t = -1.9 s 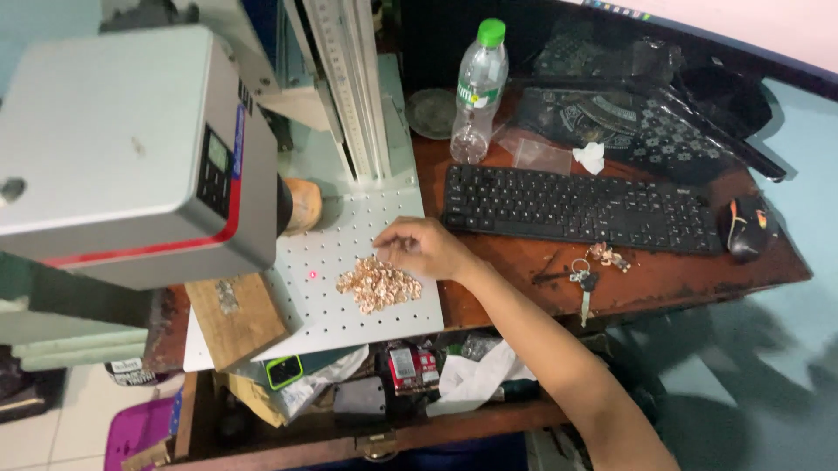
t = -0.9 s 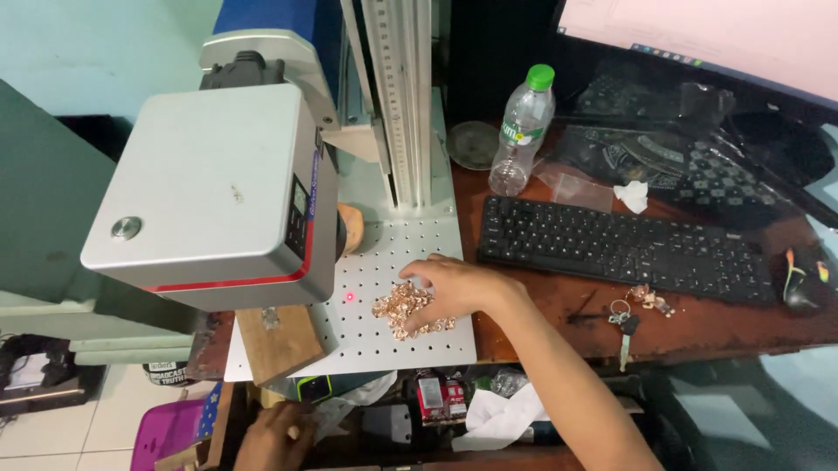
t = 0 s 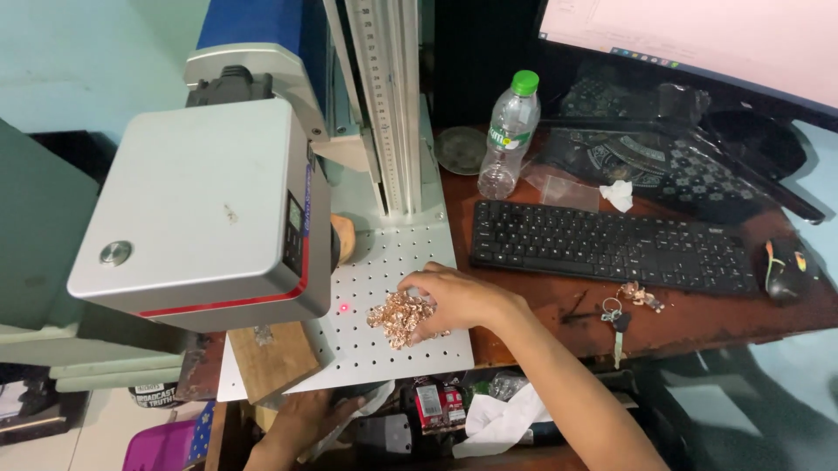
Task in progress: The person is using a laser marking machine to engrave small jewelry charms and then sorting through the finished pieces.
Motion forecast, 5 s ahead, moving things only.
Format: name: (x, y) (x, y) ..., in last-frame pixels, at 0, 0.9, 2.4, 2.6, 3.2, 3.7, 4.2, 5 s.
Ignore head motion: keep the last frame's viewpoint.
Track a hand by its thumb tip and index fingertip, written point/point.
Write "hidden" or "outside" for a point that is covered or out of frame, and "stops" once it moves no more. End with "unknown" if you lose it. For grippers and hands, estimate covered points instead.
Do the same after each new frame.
small bunch of rose-gold charms: hidden (423, 274) (419, 277) (419, 275) (425, 271) hidden hidden (417, 250)
left hand: (361, 401)/(339, 373) (353, 394)/(331, 379) (400, 310)/(404, 298) (397, 314)/(404, 295) (420, 322)/(419, 286) (401, 308)/(404, 286) (395, 303)/(401, 285) (401, 306)/(403, 289)
right hand: (413, 343)/(400, 289) (436, 266)/(424, 247) (418, 284)/(411, 276) (432, 264)/(421, 258) (433, 255)/(425, 261) (417, 264)/(421, 262) (403, 279)/(402, 277) (435, 282)/(432, 283)

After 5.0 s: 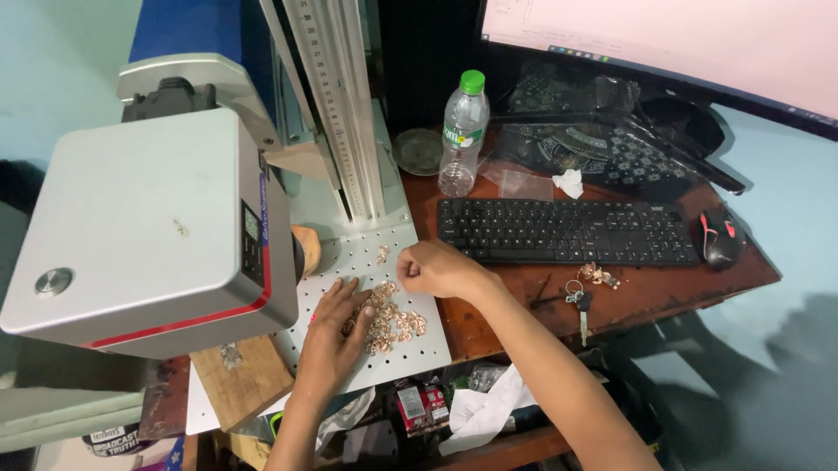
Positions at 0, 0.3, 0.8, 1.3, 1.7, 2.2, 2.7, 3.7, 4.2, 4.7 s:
left hand: (372, 311)/(372, 294) (371, 312)/(372, 293) (370, 310)/(371, 291) (368, 308)/(371, 292) (367, 307)/(371, 291) (366, 307)/(369, 292) (365, 309)/(369, 293) (361, 307)/(357, 278) stops
right hand: (404, 284)/(401, 285) (389, 260)/(384, 253) (389, 295)/(388, 293) (414, 278)/(402, 273) (401, 290)/(401, 293) (396, 302)/(399, 298) (393, 258)/(395, 264) (412, 298)/(399, 287) (404, 301)/(398, 286) (391, 267)/(389, 260)

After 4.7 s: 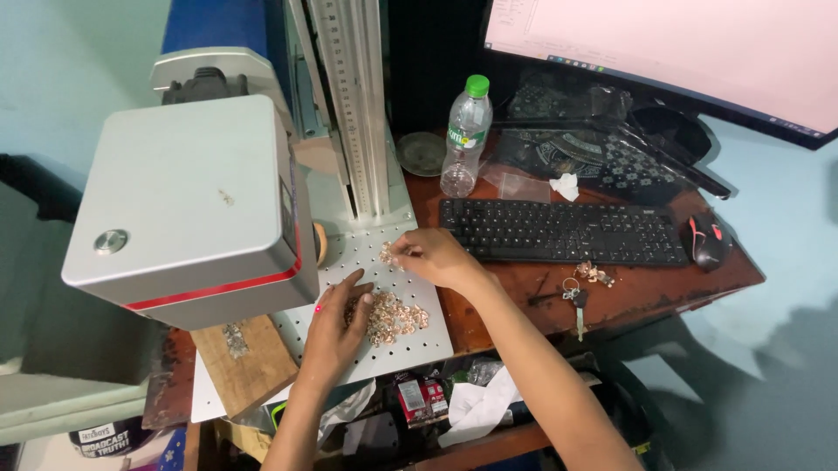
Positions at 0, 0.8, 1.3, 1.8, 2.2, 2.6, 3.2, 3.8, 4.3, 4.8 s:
right hand: (396, 261)/(393, 255) (399, 296)/(396, 291) (395, 296)/(389, 292) (398, 295)/(391, 286) (403, 284)/(389, 284) (395, 299)/(390, 292) (409, 275)/(396, 274) (403, 251)/(399, 256) (415, 236)/(397, 237) (399, 289)/(387, 282)

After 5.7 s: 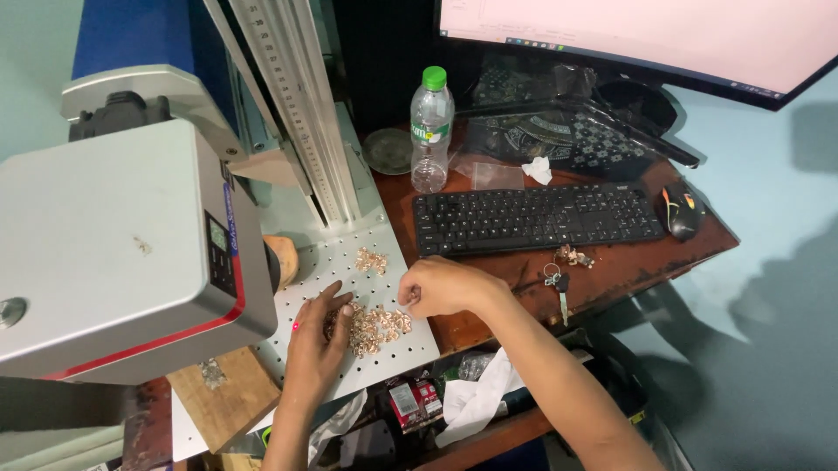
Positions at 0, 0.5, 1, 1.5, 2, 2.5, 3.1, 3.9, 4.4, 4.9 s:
wooden block: (224, 394) (224, 394) (224, 394) (224, 394) (224, 394) (224, 394) (224, 394) (226, 398) (248, 408) (246, 410)
large pile of rose-gold charms: (375, 327) (375, 327) (375, 327) (375, 327) (375, 327) (368, 331) (365, 331) (354, 330) stops
left hand: (349, 311)/(342, 284) (350, 310)/(342, 285) (349, 309)/(342, 285) (349, 310)/(341, 285) (348, 309)/(341, 285) (364, 321)/(361, 303) (359, 321)/(363, 308) (241, 399)/(212, 357) (263, 389)/(273, 358) (351, 292)/(353, 284)
right hand: (413, 309)/(402, 306) (390, 308)/(387, 310) (406, 312)/(402, 312) (387, 259)/(372, 254) (392, 322)/(379, 302) (384, 314)/(375, 307) (383, 310)/(375, 312) (372, 311)/(371, 308) (376, 310)/(373, 302) (385, 314)/(377, 299)

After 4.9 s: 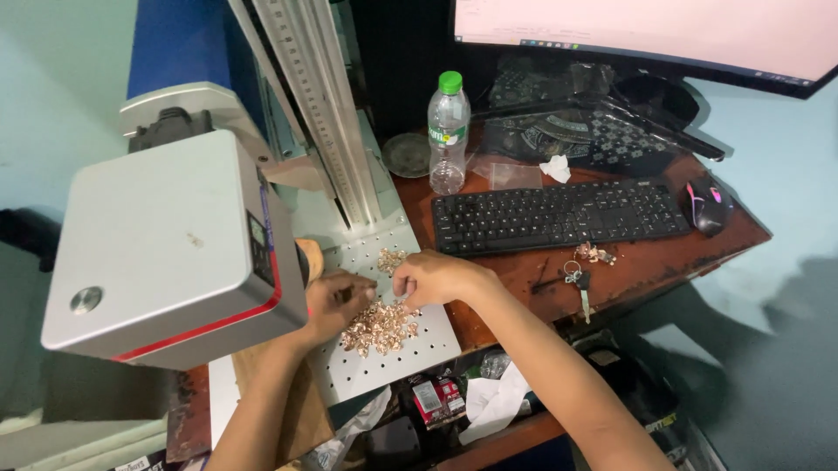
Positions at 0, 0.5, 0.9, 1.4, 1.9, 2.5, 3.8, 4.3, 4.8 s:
right hand: (408, 312)/(399, 297) (406, 303)/(399, 297) (414, 298)/(400, 290) (412, 294)/(405, 292) (415, 294)/(402, 285) (403, 293)/(394, 286) (416, 310)/(404, 303) (416, 296)/(413, 292) (398, 266)/(404, 267)

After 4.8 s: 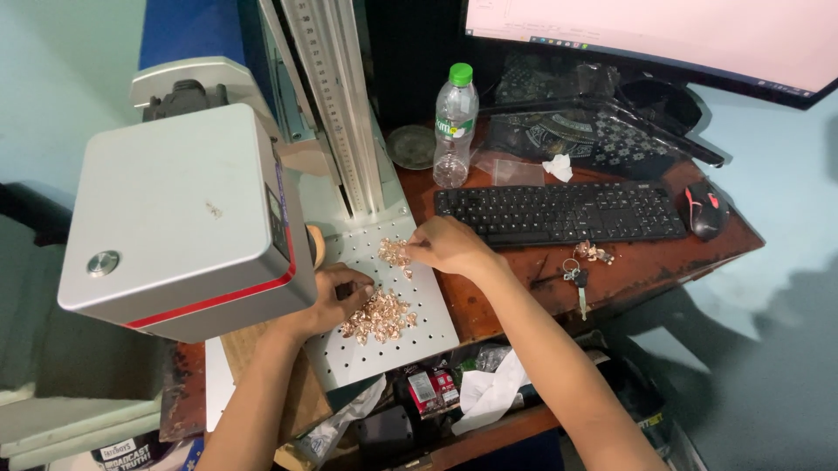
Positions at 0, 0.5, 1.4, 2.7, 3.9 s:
right hand: (403, 253)/(408, 255) (411, 327)/(414, 316) (402, 255)/(399, 246) (403, 295)/(391, 295) (380, 255)/(372, 249)

